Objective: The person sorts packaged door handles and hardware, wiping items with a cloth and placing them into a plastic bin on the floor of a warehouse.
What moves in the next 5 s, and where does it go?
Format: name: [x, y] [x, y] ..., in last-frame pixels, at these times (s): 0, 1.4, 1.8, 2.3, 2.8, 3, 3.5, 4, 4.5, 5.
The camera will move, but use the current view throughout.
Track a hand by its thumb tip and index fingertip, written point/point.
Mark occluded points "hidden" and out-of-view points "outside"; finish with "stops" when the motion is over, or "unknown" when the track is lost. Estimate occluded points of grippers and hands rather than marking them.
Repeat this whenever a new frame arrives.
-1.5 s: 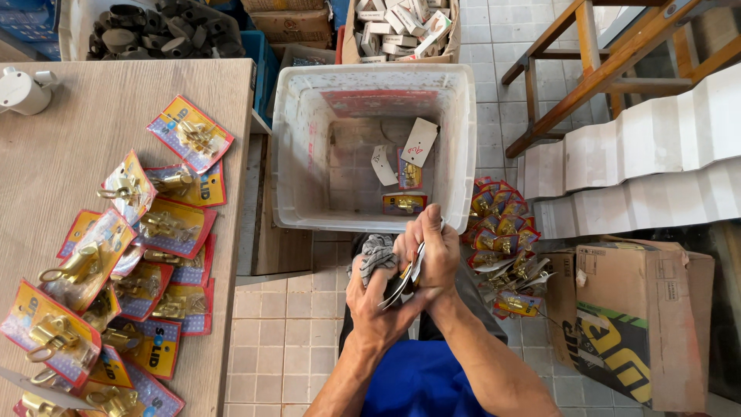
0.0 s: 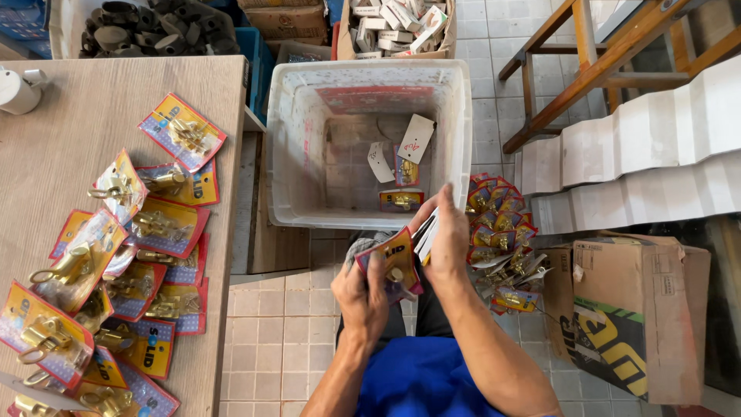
grey checked cloth: [364, 249] [393, 266] [395, 258] [381, 270] [374, 263] [382, 260] [380, 268] [384, 267] [380, 266] [390, 270]
chrome plier stapler: [426, 235] [422, 248] [424, 258] [441, 232] [421, 249] [420, 254] [432, 245] [425, 249] [438, 240] [431, 249]
brass latch blister pack: [390, 265] [412, 294] [416, 290] [410, 277] [409, 281] [413, 286] [416, 276] [414, 277] [416, 271] [416, 278]
left hand: [378, 262]/[380, 279] [417, 285]/[403, 297] [427, 301]/[419, 275] [408, 297]/[410, 298] [402, 277]/[394, 290] [408, 274]/[398, 293] [411, 286]/[408, 279] [419, 283]/[412, 289] [407, 281]/[406, 272] [423, 292]/[413, 279]
right hand: [452, 194]/[422, 228] [436, 203]/[417, 243] [444, 209]/[426, 247] [464, 192]/[434, 229] [427, 216]/[414, 252] [429, 218]/[414, 256] [452, 204]/[428, 240] [449, 207]/[420, 253] [465, 198]/[432, 232] [468, 198]/[439, 238]

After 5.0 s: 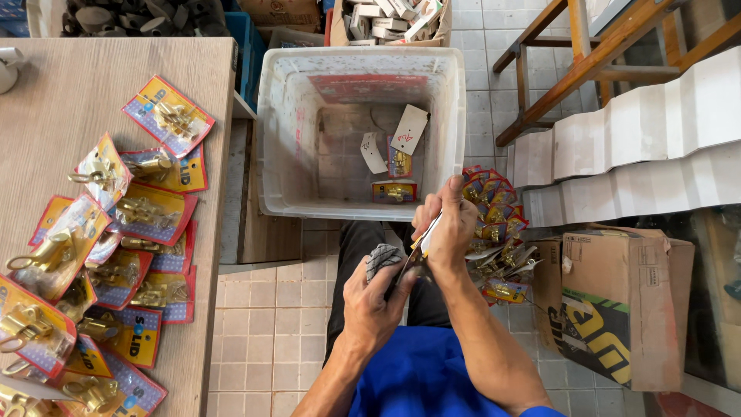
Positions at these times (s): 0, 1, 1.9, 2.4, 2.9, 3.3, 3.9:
grey checked cloth: [383, 258] [375, 256] [368, 259] [371, 262] [312, 289] [295, 338] [310, 332]
chrome plier stapler: [425, 237] [403, 238] [398, 241] [400, 239] [299, 230] [164, 278] [164, 239]
brass latch blister pack: [410, 266] [403, 286] [391, 281] [390, 283] [336, 294] [301, 291] [295, 281]
left hand: [416, 280]/[407, 268] [401, 272]/[401, 273] [394, 284]/[394, 280] [398, 287]/[398, 291] [332, 288]/[331, 283] [292, 299]/[294, 296] [283, 291]/[284, 287]
right hand: [462, 186]/[432, 226] [427, 199]/[401, 233] [393, 218]/[392, 245] [385, 222]/[400, 253] [304, 186]/[290, 225] [139, 259]/[178, 261] [161, 264]/[159, 245]

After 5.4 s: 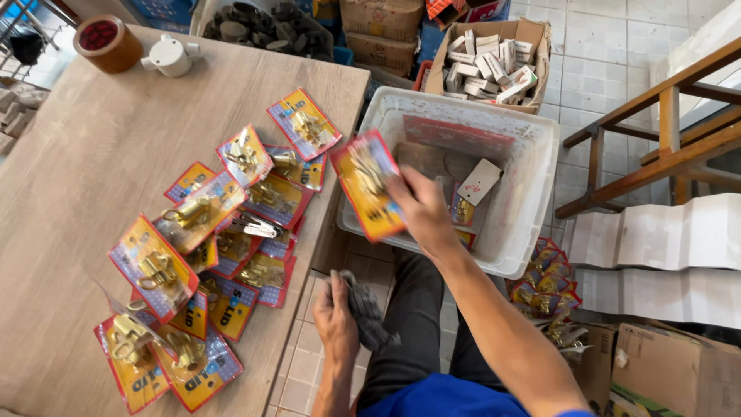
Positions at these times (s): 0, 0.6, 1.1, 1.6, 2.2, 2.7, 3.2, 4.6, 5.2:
grey checked cloth: [366, 315] [381, 273] [513, 277] [513, 290] [491, 193] [496, 188] [514, 186] [495, 220] [575, 227]
brass latch blister pack: [370, 185] [301, 120] stops
brass latch blister pack: [478, 182] [478, 182] [478, 182] [474, 194] [447, 240] [473, 258] [482, 260] [456, 248] [460, 259]
left hand: [335, 284]/[351, 293] [349, 253]/[358, 254] [482, 200]/[470, 199] [479, 195]/[470, 197] [450, 237]/[443, 234] [458, 241]/[468, 259] [467, 248]/[471, 249] [429, 204]/[468, 199] [444, 222]/[450, 252]
right hand: [386, 187]/[384, 198] [397, 245]/[383, 222] [519, 298]/[531, 281] [536, 312]/[545, 303] [492, 199]/[505, 191] [484, 193]/[496, 203] [503, 187]/[506, 193] [493, 256]/[483, 244] [571, 251]/[568, 238]

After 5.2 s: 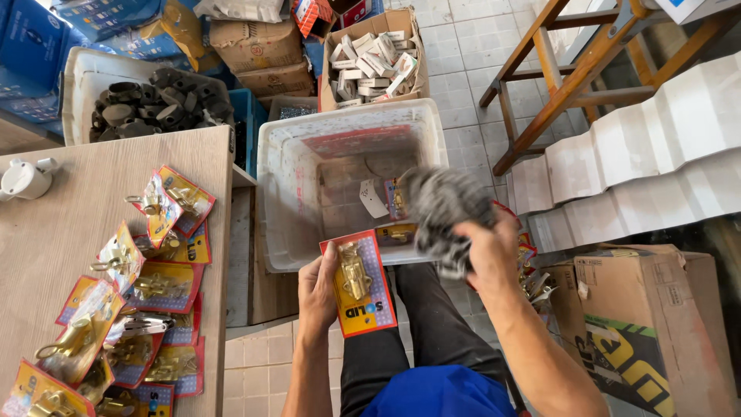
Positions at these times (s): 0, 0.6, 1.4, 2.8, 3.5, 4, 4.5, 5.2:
grey checked cloth: [449, 215] [358, 251] [313, 288] [462, 242] [398, 241] [383, 268] [383, 281] [385, 265]
brass latch blister pack: [359, 283] [278, 279] [81, 308] hidden hidden [68, 298] stops
brass latch blister pack: [373, 198] [373, 198] [373, 198] [392, 217] [372, 248] [346, 296] [355, 311] [358, 326]
left hand: [332, 253]/[350, 278] [246, 291]/[282, 285] [78, 298]/[59, 305] [381, 222]/[383, 219] [360, 256]/[391, 265] [338, 282]/[353, 278] [332, 275]/[377, 249] [347, 323]/[384, 288]
right hand: [453, 240]/[448, 228] [350, 295]/[357, 264] [302, 274]/[308, 277] [502, 231]/[480, 225] [384, 254]/[395, 247] [379, 326]/[384, 301] [367, 335]/[367, 290] [395, 296]/[379, 276]

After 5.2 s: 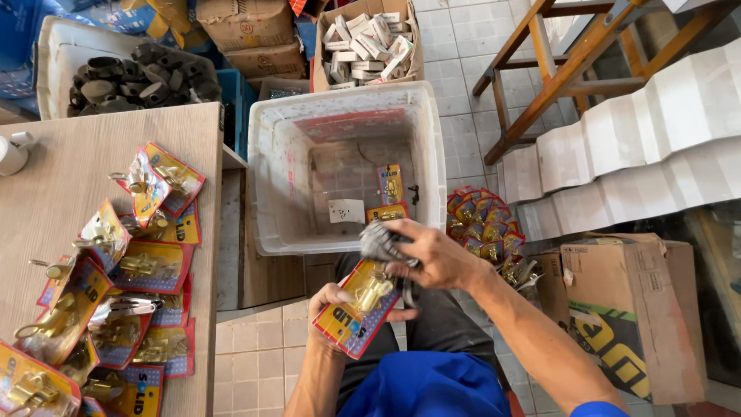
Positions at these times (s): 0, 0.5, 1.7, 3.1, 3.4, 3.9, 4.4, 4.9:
grey checked cloth: [386, 246] [384, 246] [321, 270] [403, 234] [417, 210] [449, 207] [444, 219] [388, 203]
brass latch blister pack: [360, 305] [356, 276] [252, 280] [98, 218] stops
brass latch blister pack: [387, 214] [387, 214] [387, 214] [387, 214] [387, 214] [387, 214] [391, 210] [366, 192]
left hand: [348, 303]/[384, 268] [341, 265]/[346, 226] [239, 289]/[207, 258] [86, 191]/[42, 198] [404, 241]/[388, 227] [371, 213]/[372, 208] [377, 234]/[381, 230] [370, 227]/[373, 211]
right hand: [397, 275]/[379, 257] [363, 295]/[382, 272] [303, 303]/[319, 265] [401, 217]/[406, 209] [437, 200]/[421, 197] [471, 190]/[464, 189] [460, 212]/[453, 207] [378, 235]/[390, 222]

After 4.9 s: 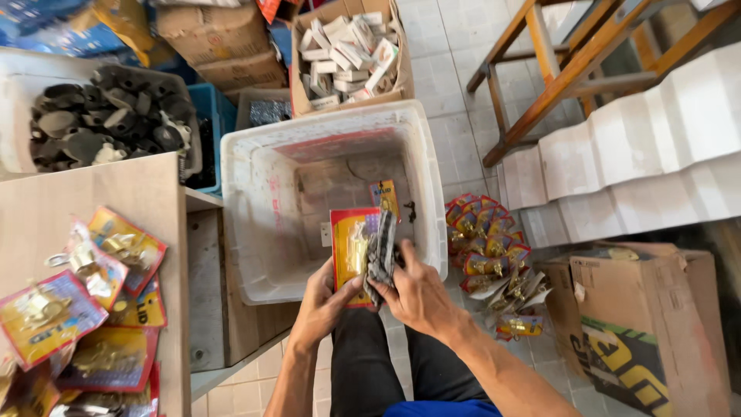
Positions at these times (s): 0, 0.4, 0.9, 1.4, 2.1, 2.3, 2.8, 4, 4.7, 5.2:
grey checked cloth: [383, 249] [399, 264] [427, 285] [426, 308] [395, 308] [418, 279] [393, 334] [306, 392] [422, 273] [428, 282]
brass latch blister pack: [357, 255] [366, 306] [385, 278] [338, 313] [372, 376] [390, 333] [354, 301] outside hidden hidden
left hand: [364, 286]/[367, 261] [370, 344]/[374, 307] [397, 382]/[369, 309] [334, 318]/[346, 332] [361, 346]/[349, 370] [409, 375]/[396, 327] [370, 348]/[328, 296] outside [395, 297]/[371, 306] [400, 222]/[375, 215]
right hand: [375, 289]/[387, 269] [385, 316]/[387, 266] [433, 258]/[421, 262] [415, 351]/[401, 303] [382, 336]/[372, 297] [402, 289]/[410, 288] [383, 348]/[368, 317] [297, 406]/[284, 385] [445, 249]/[428, 242] [462, 260]/[445, 253]

